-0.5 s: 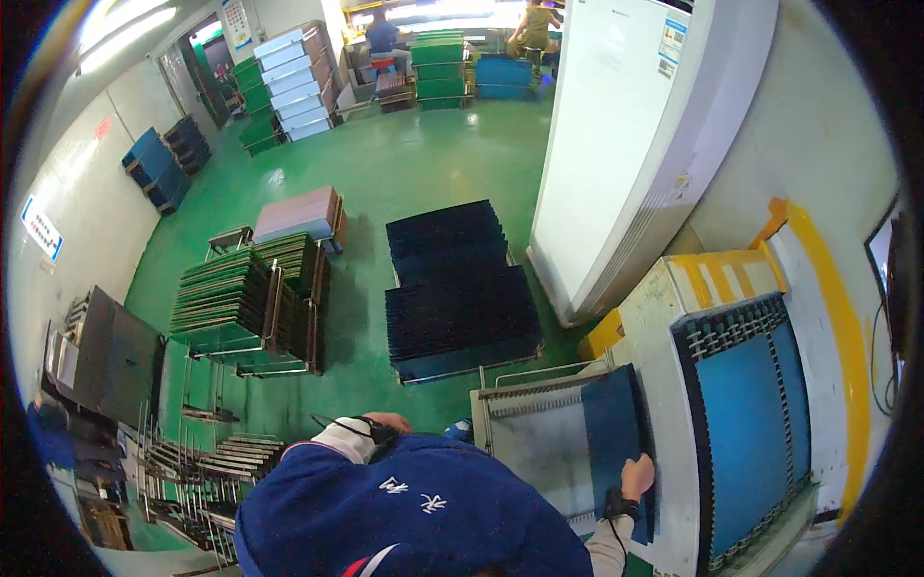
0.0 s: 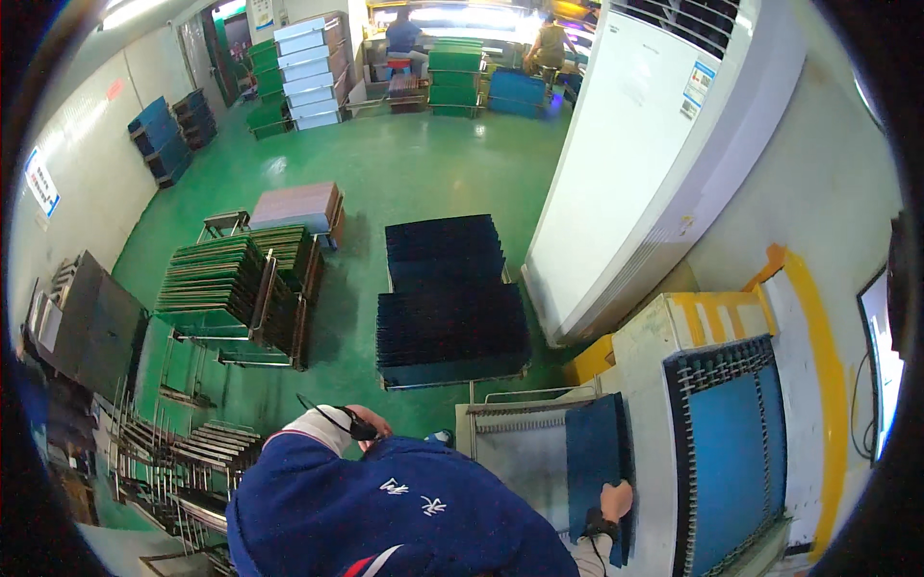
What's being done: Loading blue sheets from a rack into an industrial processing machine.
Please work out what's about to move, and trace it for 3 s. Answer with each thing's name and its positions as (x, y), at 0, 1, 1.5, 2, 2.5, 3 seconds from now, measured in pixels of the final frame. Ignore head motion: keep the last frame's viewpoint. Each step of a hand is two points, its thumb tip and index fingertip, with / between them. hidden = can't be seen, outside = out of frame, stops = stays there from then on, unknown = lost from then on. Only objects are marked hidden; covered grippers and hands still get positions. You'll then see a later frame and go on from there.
left hand: (389, 441)/(390, 447) (361, 469)/(410, 441) (379, 472)/(427, 437) (376, 470)/(422, 438) (378, 469)/(422, 439) (377, 474)/(414, 446)

